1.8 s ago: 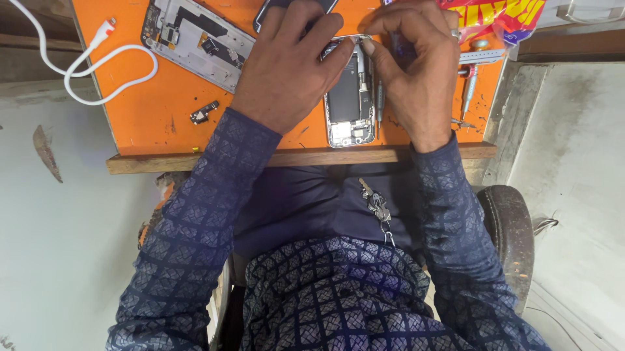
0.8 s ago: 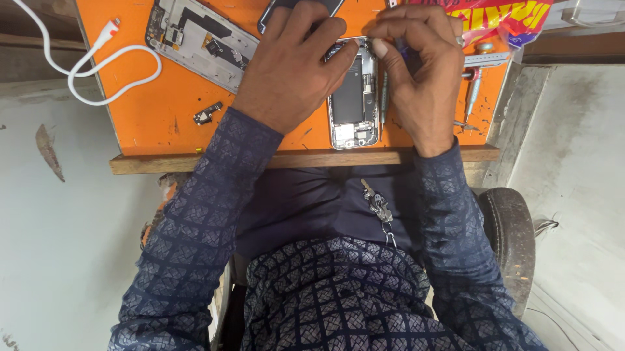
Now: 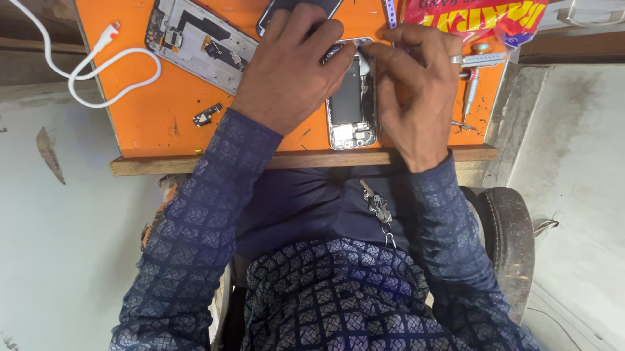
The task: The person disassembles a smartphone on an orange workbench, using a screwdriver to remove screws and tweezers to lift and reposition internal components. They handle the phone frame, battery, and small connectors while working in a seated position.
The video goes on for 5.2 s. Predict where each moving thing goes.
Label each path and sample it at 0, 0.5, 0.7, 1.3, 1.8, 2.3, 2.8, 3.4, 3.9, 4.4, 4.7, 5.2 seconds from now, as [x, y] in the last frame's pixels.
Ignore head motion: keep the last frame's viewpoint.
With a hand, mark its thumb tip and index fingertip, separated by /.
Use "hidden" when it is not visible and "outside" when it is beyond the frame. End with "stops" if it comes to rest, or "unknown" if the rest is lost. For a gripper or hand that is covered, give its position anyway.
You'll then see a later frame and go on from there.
blue-capped precision screwdriver: [459, 125] [459, 125] [459, 125] [438, 120] [433, 96] [448, 100] [403, 111] [349, 99] [421, 69] [404, 58] stops
left hand: [338, 65]/[340, 46] [337, 71]/[342, 51] [336, 72]/[342, 50] [329, 75]/[343, 52] [322, 63]/[338, 50] [314, 62]/[341, 48] [316, 60]/[340, 49] [325, 57]/[340, 41] [324, 71]/[336, 48] [341, 70]/[337, 49] stops
right hand: [392, 74]/[372, 52] [456, 79]/[448, 54] [451, 90]/[446, 83] [436, 125]/[437, 110] [418, 99]/[476, 77] [463, 97]/[521, 68] [383, 112]/[440, 80] [339, 100]/[368, 96] [406, 64]/[447, 51] [396, 49]/[433, 40] [395, 52]/[434, 43] [392, 56]/[436, 40]

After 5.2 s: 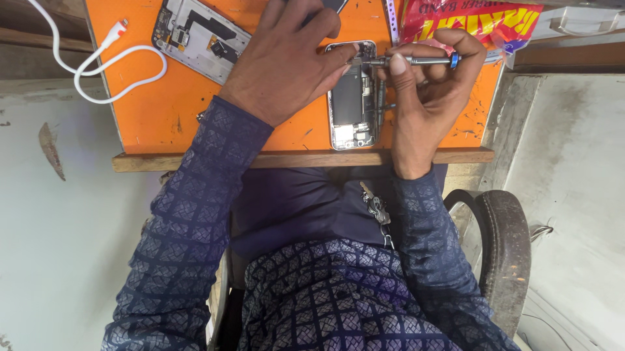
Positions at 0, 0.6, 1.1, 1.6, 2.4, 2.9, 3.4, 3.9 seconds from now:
blue-capped precision screwdriver: [410, 60] [409, 59] [410, 53] [433, 55] [427, 49] [420, 45] [440, 45] outside
left hand: [339, 70]/[342, 52] [339, 69]/[345, 51] [340, 76]/[344, 49] [339, 77]/[343, 48] [337, 71]/[332, 63] [348, 78]/[345, 56] [344, 78]/[348, 48] [339, 78]/[346, 42]
right hand: [394, 58]/[437, 43] [394, 56]/[439, 36] [396, 48]/[446, 32] [421, 50]/[476, 31] [414, 45]/[470, 19] [405, 42]/[457, 12] [429, 31]/[426, 21] [375, 39]/[380, 28]

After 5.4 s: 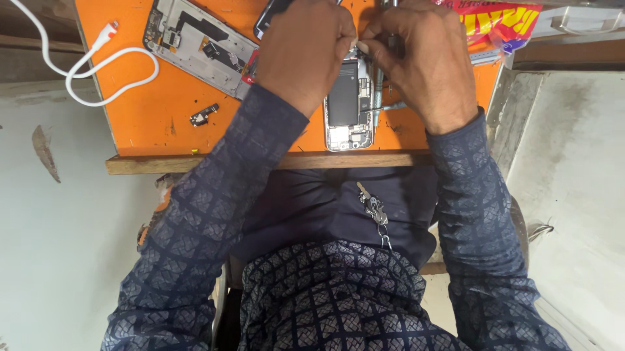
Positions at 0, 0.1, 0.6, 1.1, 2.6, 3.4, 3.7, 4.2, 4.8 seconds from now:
blue-capped precision screwdriver: [394, 5] hidden hidden hidden [440, 48] [420, 49] [420, 49] [418, 52] [395, 49]
right hand: [368, 47]/[372, 32] [368, 48]/[376, 38] [370, 48]/[380, 38] [371, 51]/[378, 37] [427, 39]/[488, 18] [405, 47]/[454, 20] [403, 47]/[452, 21] [401, 50]/[445, 27] [382, 46]/[417, 11]

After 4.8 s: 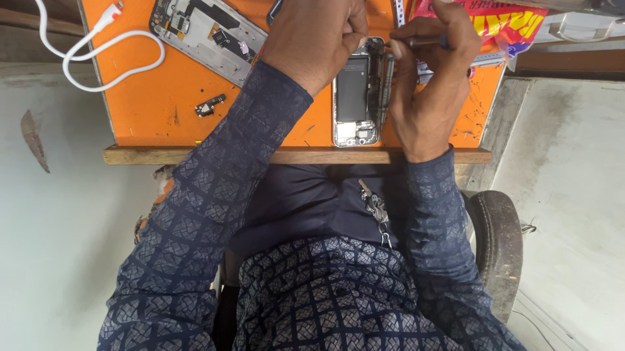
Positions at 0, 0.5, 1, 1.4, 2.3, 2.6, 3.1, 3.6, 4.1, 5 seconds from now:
blue-capped precision screwdriver: [415, 41] [402, 31] [402, 33] [396, 42] [420, 74] [355, 97] [353, 98] [368, 96] [370, 97] [439, 77]
left hand: [369, 32]/[358, 30] [364, 37]/[355, 34] [362, 35]/[356, 33] [363, 37]/[354, 35] [313, 59]/[316, 45] [273, 91]/[276, 75] [292, 111]/[295, 91] [314, 113]/[310, 102] [314, 109]/[310, 101] [350, 80]/[354, 53]
right hand: [399, 37]/[443, 1] [411, 23]/outside [418, 33]/[420, 2] [401, 38]/[416, 13] [407, 74]/[479, 42] [344, 103]/[379, 66] [341, 105]/[369, 72] [356, 101]/[401, 66] [355, 105]/[399, 71] [429, 73]/[468, 59]

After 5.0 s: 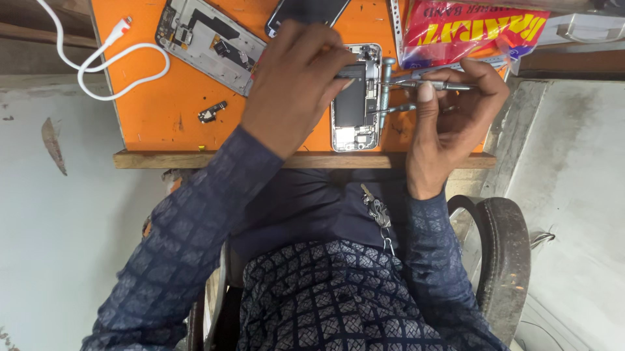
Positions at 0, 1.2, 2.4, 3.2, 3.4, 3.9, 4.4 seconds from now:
blue-capped precision screwdriver: [435, 86] [428, 84] [426, 84] [400, 66] [396, 66] [402, 69] [403, 68]
left hand: [345, 90]/[347, 63] [355, 78]/[361, 52] [349, 78]/[361, 50] stops
right hand: [424, 82]/[463, 68] [417, 85]/[455, 74] [418, 84]/[458, 69] [390, 65]/[420, 49] [386, 63]/[415, 50] [390, 67]/[420, 56] [391, 68]/[420, 57]

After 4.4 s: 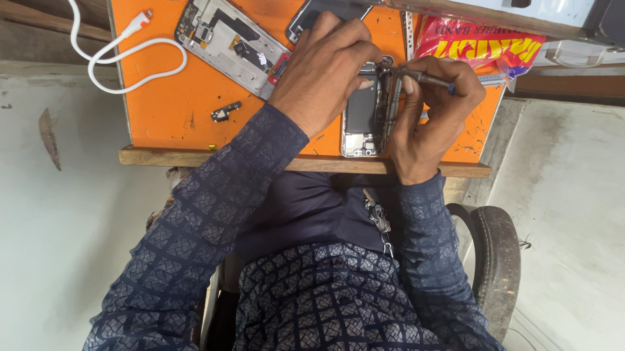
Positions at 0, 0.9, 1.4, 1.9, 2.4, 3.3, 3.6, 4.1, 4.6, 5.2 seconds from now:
blue-capped precision screwdriver: [423, 78] [420, 80] [416, 82] [406, 71] [404, 61] [395, 58] [397, 57] [503, 56] [420, 117] [442, 115]
left hand: [366, 84]/[377, 55] [367, 85]/[376, 57] [370, 82]/[374, 54] [369, 83]/[373, 53] [366, 84]/[372, 47] [368, 85]/[370, 50] [367, 85]/[370, 50] [369, 85]/[370, 57] [375, 75]/[376, 63] [366, 75]/[374, 65]
right hand: [410, 77]/[442, 69] [407, 80]/[437, 74] [402, 80]/[428, 71] [405, 70]/[428, 45] [411, 63]/[432, 26] [410, 51]/[414, 16] [417, 51]/[414, 23] [490, 55]/[536, 24] [411, 105]/[408, 86] [441, 93]/[440, 73]

